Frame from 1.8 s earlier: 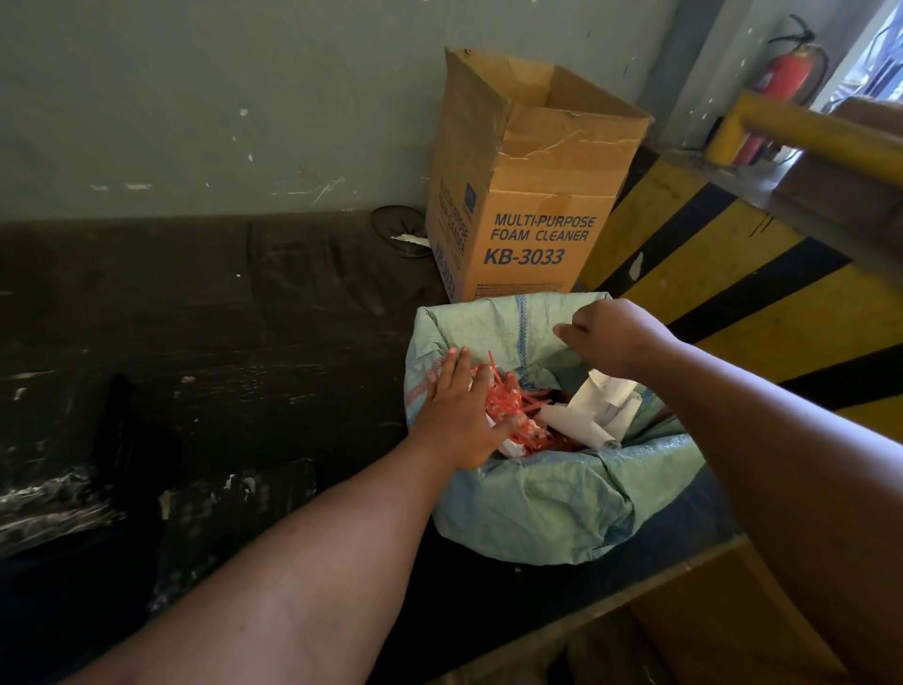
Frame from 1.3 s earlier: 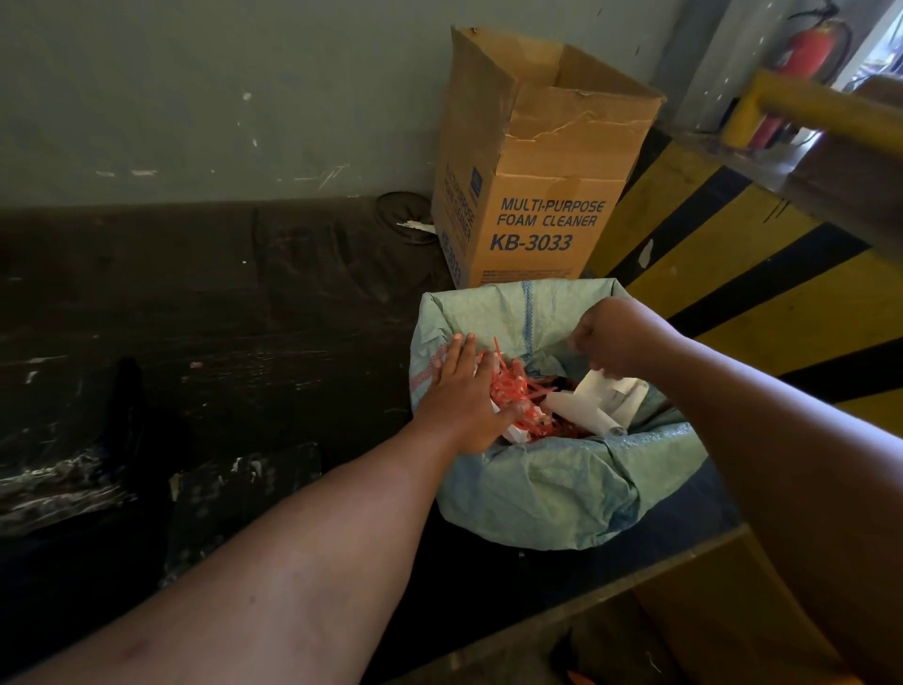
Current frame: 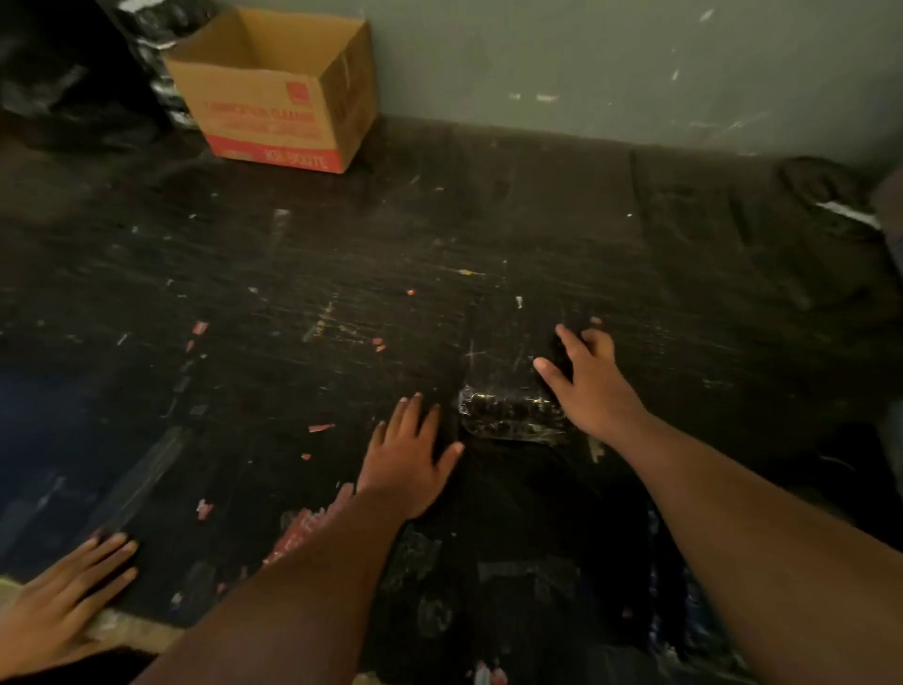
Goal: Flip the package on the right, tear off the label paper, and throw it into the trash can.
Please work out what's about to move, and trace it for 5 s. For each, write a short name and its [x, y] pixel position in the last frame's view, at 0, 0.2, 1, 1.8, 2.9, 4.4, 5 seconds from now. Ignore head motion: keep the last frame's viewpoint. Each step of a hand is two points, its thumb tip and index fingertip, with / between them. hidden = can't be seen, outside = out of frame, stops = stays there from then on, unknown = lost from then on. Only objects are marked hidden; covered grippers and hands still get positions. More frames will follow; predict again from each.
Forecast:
black plastic-wrapped package: [516, 370] [515, 365] [524, 430] [522, 417] [512, 374] [520, 371] [520, 375]
white paper label: hidden hidden [524, 357] [525, 407] [522, 369] stops
left hand: [458, 439]/[436, 399] [466, 466]/[440, 413] [454, 506]/[428, 447] [440, 519]/[423, 463] [538, 401]/[493, 329] [540, 415]/[480, 332] [533, 430]/[480, 334]
right hand: [536, 357]/[559, 323] [540, 358]/[570, 325] [569, 429]/[590, 392] [546, 575]/[575, 522] [536, 354]/[545, 332] [525, 333]/[519, 336] [530, 340]/[527, 342]

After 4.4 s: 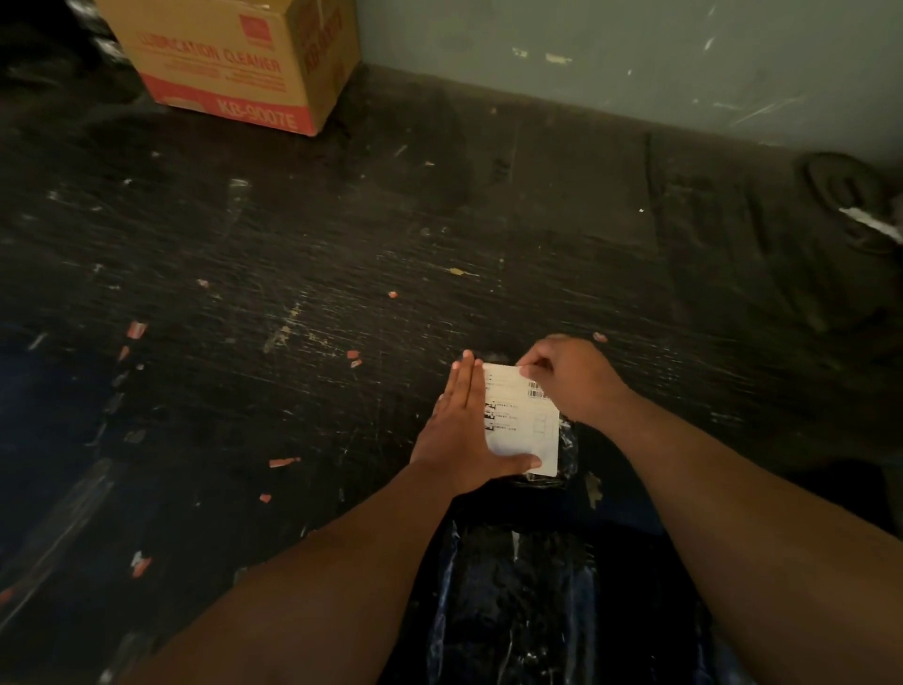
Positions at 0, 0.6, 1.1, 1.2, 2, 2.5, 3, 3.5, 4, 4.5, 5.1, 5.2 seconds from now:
black plastic-wrapped package: [519, 421] [519, 422] [524, 421] [523, 421] [522, 413] [520, 405] [521, 419] [505, 409] [472, 378] stops
white paper label: [521, 419] [520, 424] [524, 439] [525, 438] [528, 472] [536, 492] [563, 479] [849, 539] outside outside outside outside
left hand: [536, 462]/[472, 356] [529, 481]/[472, 359] [526, 485]/[474, 362] [524, 487]/[481, 361] [518, 479]/[479, 369] [503, 481]/[492, 385] [501, 484]/[496, 381] [622, 473]/[615, 392] outside outside outside outside
right hand: [524, 365]/[517, 367] [531, 375]/[527, 375] [550, 397]/[543, 390] [549, 392]/[540, 383] [565, 432]/[555, 425] [571, 461]/[557, 446] [617, 430]/[598, 420] outside/[889, 451] outside outside outside outside

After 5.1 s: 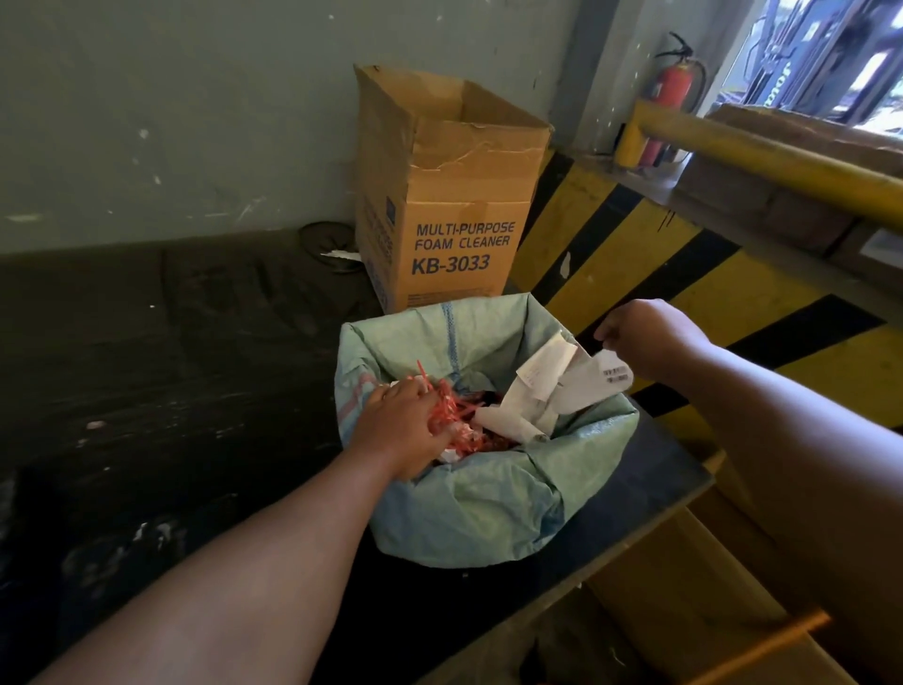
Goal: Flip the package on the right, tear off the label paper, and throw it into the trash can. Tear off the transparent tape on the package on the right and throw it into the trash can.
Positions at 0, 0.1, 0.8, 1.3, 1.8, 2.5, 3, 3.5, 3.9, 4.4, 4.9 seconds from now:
black plastic-wrapped package: outside outside outside outside [16, 540] [61, 552] stops
left hand: [460, 419]/[446, 390] [460, 420]/[445, 397] [459, 426]/[443, 399] [137, 402]/[121, 370] outside outside stops
right hand: [618, 341]/[606, 340] [621, 343]/[603, 339] [554, 347]/[552, 334] [179, 398]/[208, 363] outside [7, 473]/[13, 478] outside/[10, 490] outside/[11, 488] [4, 472]/[14, 479] [2, 474]/[8, 479] [5, 477]/[17, 488]

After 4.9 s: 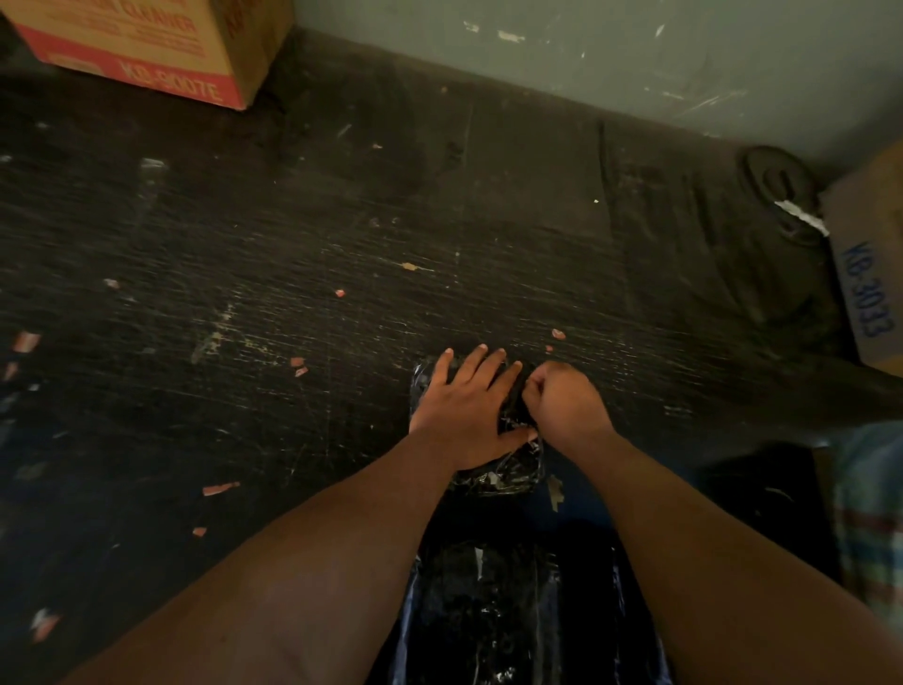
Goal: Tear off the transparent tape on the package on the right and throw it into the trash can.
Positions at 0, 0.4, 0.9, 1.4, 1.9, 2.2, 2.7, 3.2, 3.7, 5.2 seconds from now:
black plastic-wrapped package: [483, 427] [483, 426] [483, 426] [482, 427] [482, 426] [482, 426] [481, 426] [482, 426] [481, 427] [490, 447]
left hand: [533, 425]/[516, 356] [533, 425]/[517, 356] [533, 424]/[518, 357] [533, 425]/[517, 356] [532, 425]/[516, 356] [532, 425]/[516, 356] [533, 426]/[516, 356] [533, 428]/[516, 356] [533, 428]/[518, 357] [835, 531]/[783, 439]
right hand: [532, 381]/[531, 393] [533, 380]/[527, 385] [535, 386]/[535, 396] [529, 380]/[530, 390] [533, 380]/[526, 389] [529, 380]/[533, 390] [528, 379]/[532, 391] [532, 377]/[535, 397] [538, 379]/[532, 384] outside

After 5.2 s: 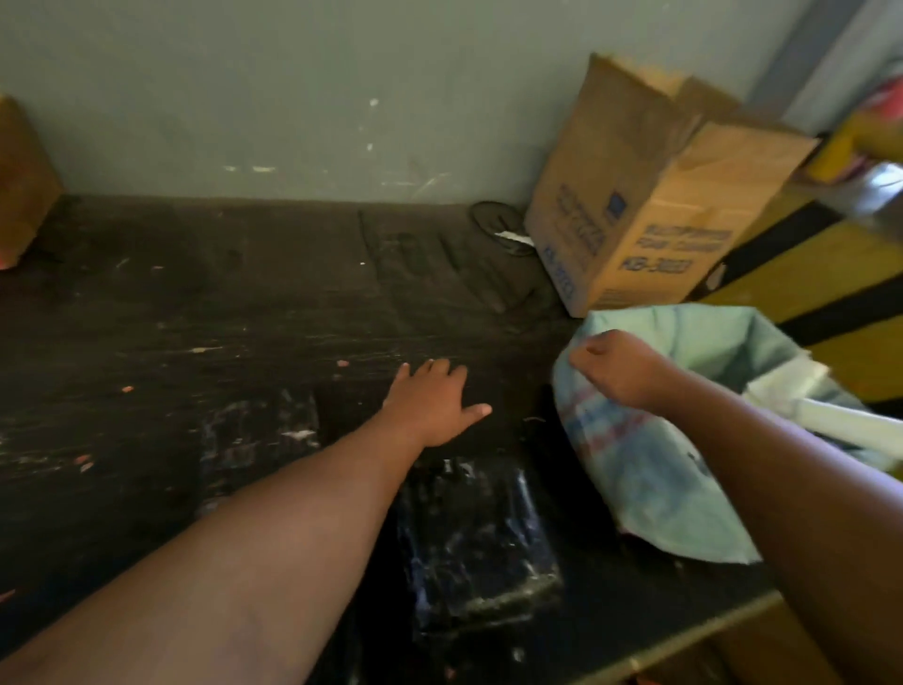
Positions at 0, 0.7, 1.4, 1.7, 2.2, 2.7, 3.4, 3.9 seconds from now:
black plastic-wrapped package: [257, 446] [257, 446] [257, 446] [257, 446] [249, 451] [245, 452] [260, 578] [265, 635]
left hand: [490, 405]/[463, 365] [727, 450]/[689, 393] [631, 398]/[594, 351] [346, 400]/[307, 380] [196, 536]/[168, 497] [202, 542]/[167, 498] [193, 667]/[169, 605] [192, 682]/[169, 618]
right hand: [573, 355]/[583, 381] [877, 369]/[846, 354] [677, 346]/[679, 326] [443, 391]/[443, 370] [261, 439]/[288, 405] [269, 443]/[298, 403] [297, 544]/[319, 490] [301, 596]/[327, 532]

